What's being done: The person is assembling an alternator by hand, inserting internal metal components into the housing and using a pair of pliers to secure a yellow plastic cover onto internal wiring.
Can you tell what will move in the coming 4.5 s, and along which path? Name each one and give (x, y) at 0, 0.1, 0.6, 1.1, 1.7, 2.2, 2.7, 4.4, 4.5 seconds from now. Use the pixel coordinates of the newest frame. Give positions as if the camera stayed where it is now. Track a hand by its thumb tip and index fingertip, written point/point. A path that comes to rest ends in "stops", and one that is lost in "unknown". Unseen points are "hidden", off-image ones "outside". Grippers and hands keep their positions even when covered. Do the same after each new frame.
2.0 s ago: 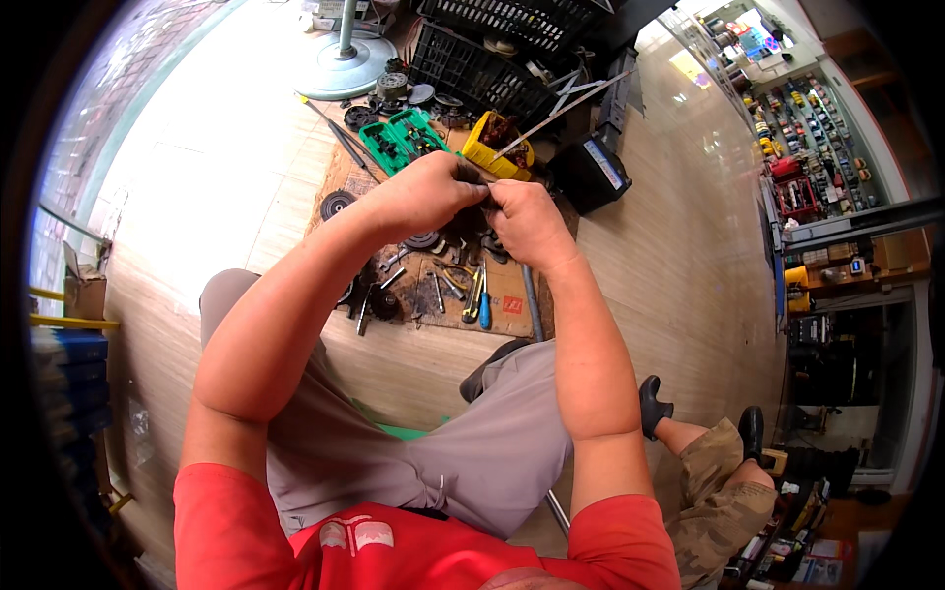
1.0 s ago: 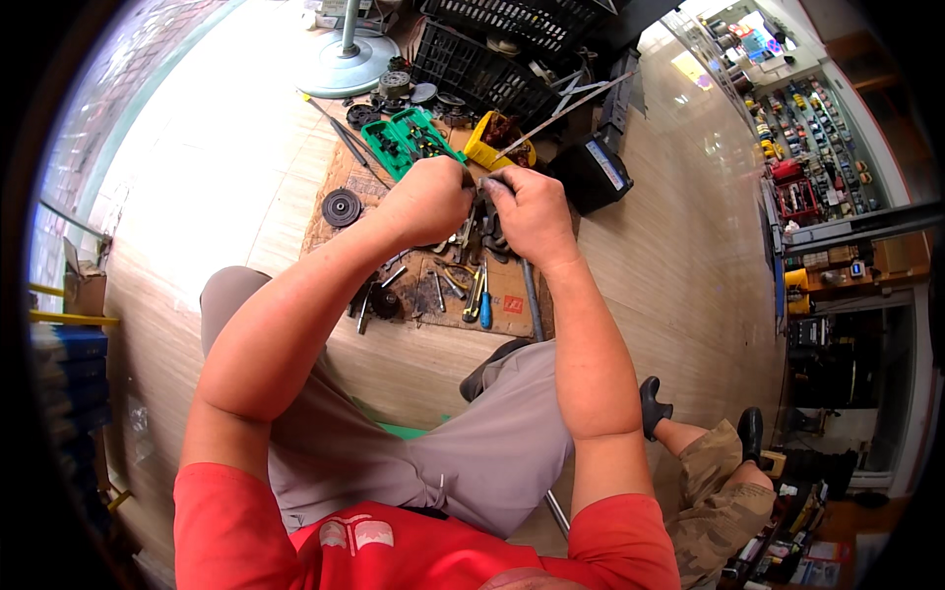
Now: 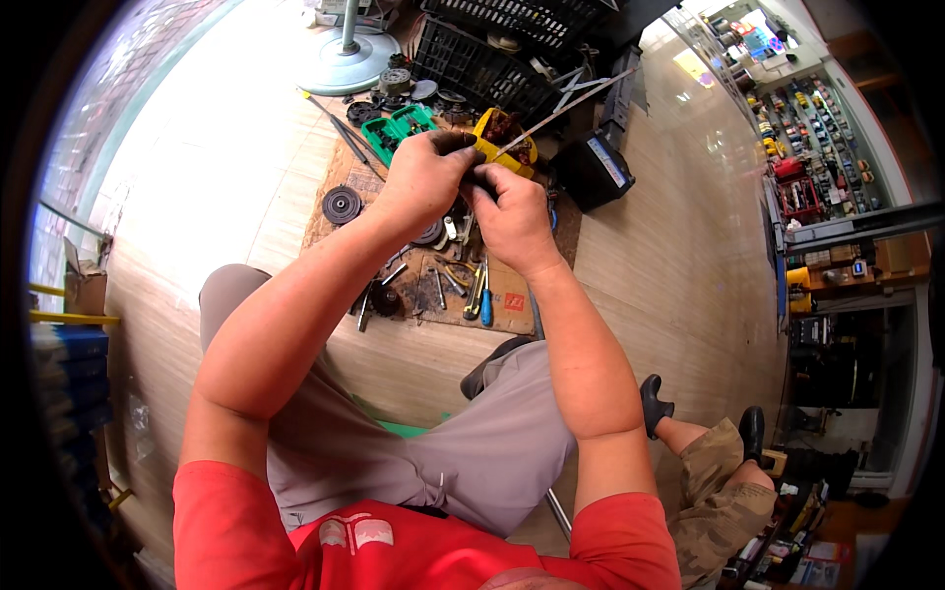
small dark metal part with thin wire: (467, 173) (466, 173) (458, 177) (448, 180) (467, 178) (483, 177) (484, 183) (456, 179) (455, 180)
left hand: (472, 149)/(472, 144) (467, 145)/(470, 137) (452, 120)/(460, 110) (436, 105)/(448, 98) (458, 124)/(471, 127) (481, 156)/(487, 166) (479, 174)/(478, 181) (458, 126)/(462, 114) (459, 124)/(461, 111)
right hand: (468, 188)/(469, 179) (466, 188)/(468, 178) (458, 192)/(461, 183) (452, 197)/(451, 187) (454, 197)/(454, 186) (476, 199)/(482, 194) (485, 197)/(486, 186) (459, 191)/(460, 181) (459, 191)/(460, 181)

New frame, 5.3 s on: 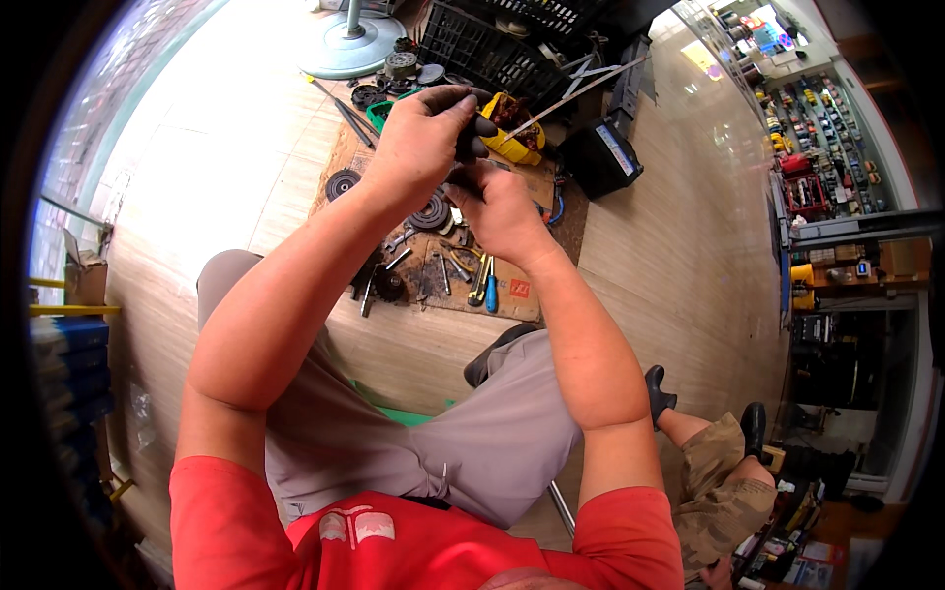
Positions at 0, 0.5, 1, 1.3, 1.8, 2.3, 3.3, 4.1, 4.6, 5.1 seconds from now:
small dark metal part with thin wire: hidden hidden hidden (502, 174) (491, 173) (488, 159) (441, 77) (331, 18) (308, 10) (288, 12)
left hand: (474, 99)/(481, 98) (476, 104)/(486, 102) (503, 143)/(510, 153) (495, 179)/(496, 183) (482, 186)/(480, 182) (472, 166)/(470, 165) (433, 68)/(450, 66) (321, 19)/(339, 12) (296, 17)/(319, 6) (278, 16)/(299, 4)
right hand: (451, 189)/(450, 177) (457, 193)/(453, 179) (470, 194)/(468, 185) (491, 188)/(490, 184) (497, 176)/(500, 171) (498, 165)/(500, 164) (467, 167)/(466, 164) (465, 161)/(456, 171) (468, 199)/(464, 204) (507, 198)/(506, 200)

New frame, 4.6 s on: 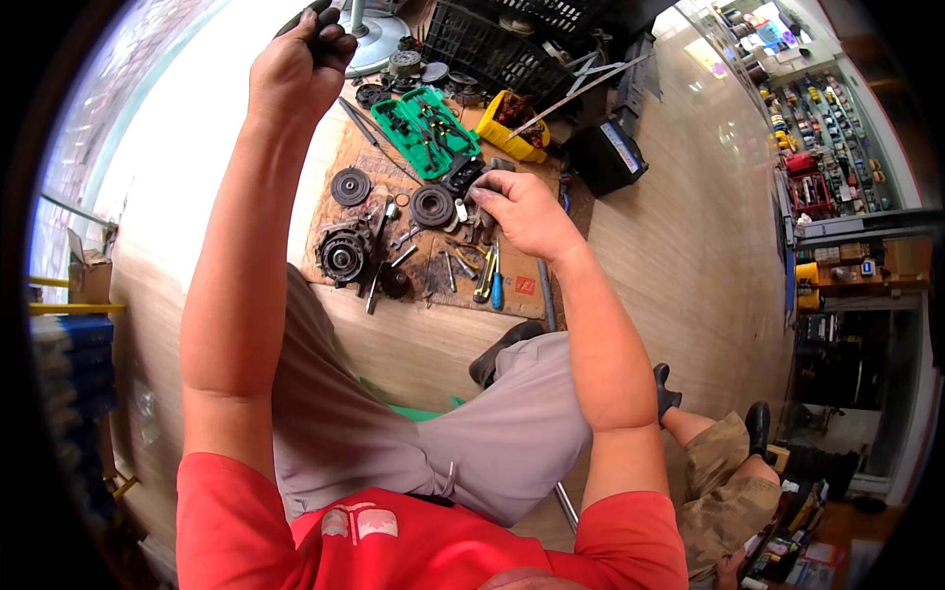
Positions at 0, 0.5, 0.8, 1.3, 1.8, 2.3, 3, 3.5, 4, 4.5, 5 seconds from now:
small dark metal part with thin wire: (314, 9) (294, 11) (289, 13) (403, 50) (425, 61) (444, 74) (493, 159) (486, 139) (480, 141) (500, 148) (506, 144)
left hand: (303, 15)/(325, 4) (285, 15)/(305, 2) (280, 17)/(296, 4) (397, 51)/(415, 46) (420, 63)/(440, 58) (441, 74)/(461, 76) (478, 171)/(477, 171) (480, 124)/(488, 128) (480, 118)/(485, 121) (501, 160)/(504, 155) (505, 158)/(498, 150)
right hand: (475, 196)/(471, 201) (513, 195)/(513, 197) (524, 199)/(526, 198) (467, 201)/(476, 156) (471, 165)/(461, 167) (472, 173)/(466, 174) (504, 154)/(516, 158) (490, 147)/(482, 157) (475, 155)/(467, 164) (505, 151)/(501, 139) (510, 143)/(502, 135)

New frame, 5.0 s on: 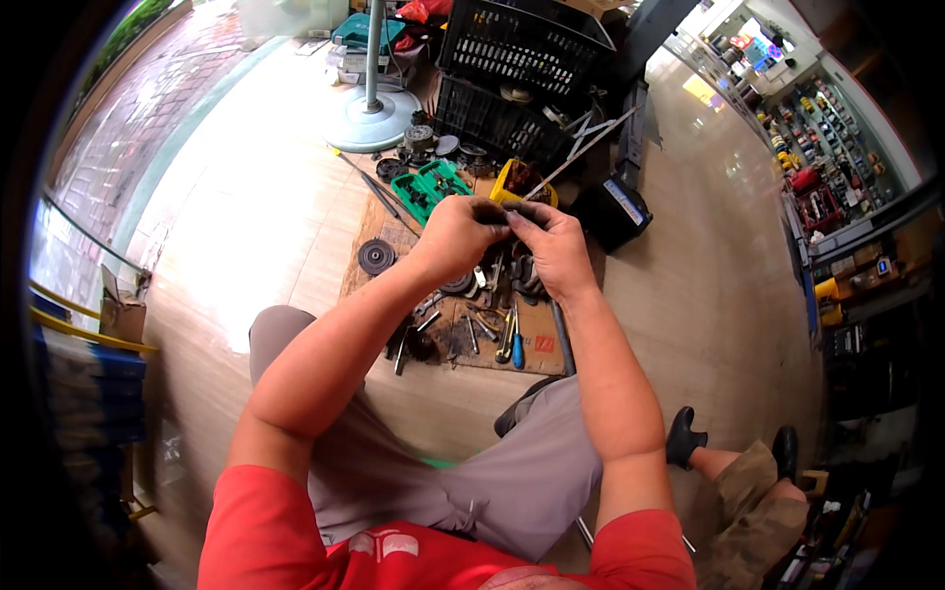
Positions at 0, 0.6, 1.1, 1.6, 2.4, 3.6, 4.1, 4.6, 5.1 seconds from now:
left hand: (507, 228)/(501, 221) (512, 235)/(513, 227) (501, 243)/(515, 239) (500, 237)/(515, 228) (487, 231)/(499, 216) (504, 222)/(502, 214) (503, 218)/(499, 216) (512, 220)/(511, 240) (512, 222)/(510, 238)
right hand: (510, 215)/(503, 208) (528, 224)/(518, 210) (532, 226)/(521, 212) (529, 215)/(519, 220) (538, 205)/(535, 219) (514, 224)/(507, 217) stops

